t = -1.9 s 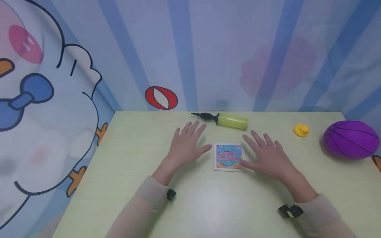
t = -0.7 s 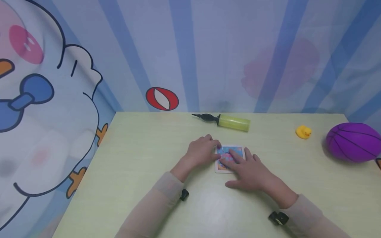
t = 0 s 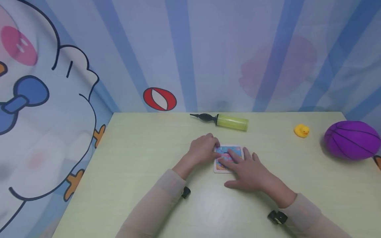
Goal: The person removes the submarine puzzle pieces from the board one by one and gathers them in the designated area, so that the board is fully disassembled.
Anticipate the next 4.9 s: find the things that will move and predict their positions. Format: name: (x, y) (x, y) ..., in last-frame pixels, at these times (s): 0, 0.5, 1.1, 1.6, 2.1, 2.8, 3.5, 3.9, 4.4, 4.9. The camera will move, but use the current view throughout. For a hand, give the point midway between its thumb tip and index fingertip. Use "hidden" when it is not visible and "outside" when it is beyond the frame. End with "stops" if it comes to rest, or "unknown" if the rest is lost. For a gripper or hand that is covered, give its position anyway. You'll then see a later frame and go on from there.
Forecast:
blue corner puzzle piece with pink marks: (220, 150) (218, 149) (211, 147) (182, 148) stops
left hand: (217, 148) (217, 147) (207, 140) (182, 140) (180, 142) (190, 139) (215, 145) (220, 149) stops

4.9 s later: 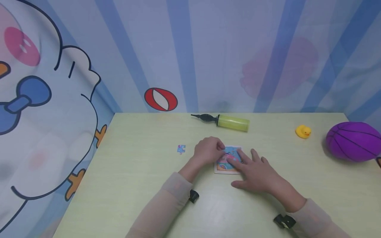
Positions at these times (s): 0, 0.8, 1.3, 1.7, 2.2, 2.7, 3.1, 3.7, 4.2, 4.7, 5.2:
blue edge puzzle piece with dark spot: (228, 150) (213, 146) (196, 147) (194, 148) stops
left hand: (221, 148) (206, 143) (191, 143) (188, 143) (193, 142) (211, 144) (226, 149) (230, 151) stops

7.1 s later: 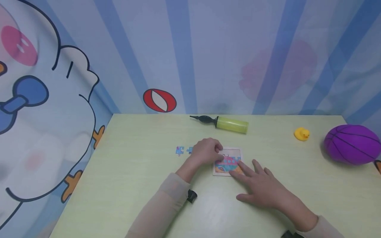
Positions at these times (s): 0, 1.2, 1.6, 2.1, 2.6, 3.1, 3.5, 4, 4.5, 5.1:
light blue corner puzzle piece: hidden hidden (216, 149) (207, 147) (208, 151) (208, 153) (207, 154) (205, 152) stops
left hand: (220, 151) (217, 149) (213, 145) (205, 145) (209, 150) (206, 150) (206, 150) (204, 149) (202, 140) (215, 154)

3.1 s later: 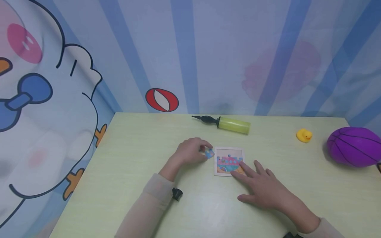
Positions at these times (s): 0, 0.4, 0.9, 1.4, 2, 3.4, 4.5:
left hand: (207, 150) (207, 151) (205, 149) (204, 140) (217, 154) (216, 157) (215, 153)

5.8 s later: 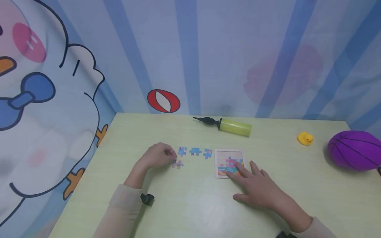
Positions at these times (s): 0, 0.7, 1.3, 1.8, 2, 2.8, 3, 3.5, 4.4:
pink puzzle piece: (230, 163) (230, 163) (230, 163) (230, 163) (230, 163) (231, 162) (231, 162) (231, 161) (210, 160)
left hand: (176, 155) (196, 150) (221, 157) (226, 158) (226, 159) (226, 158) (226, 158) (226, 155) (207, 152)

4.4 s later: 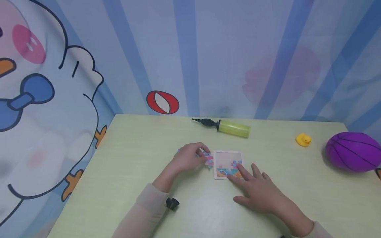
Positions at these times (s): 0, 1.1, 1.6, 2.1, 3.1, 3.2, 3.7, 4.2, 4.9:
pink puzzle piece: (209, 161) (192, 165) hidden hidden (192, 163) stops
left hand: (206, 153) (191, 156) (198, 155) (213, 157) (230, 159) (230, 159) (231, 160) (230, 159) (229, 157)

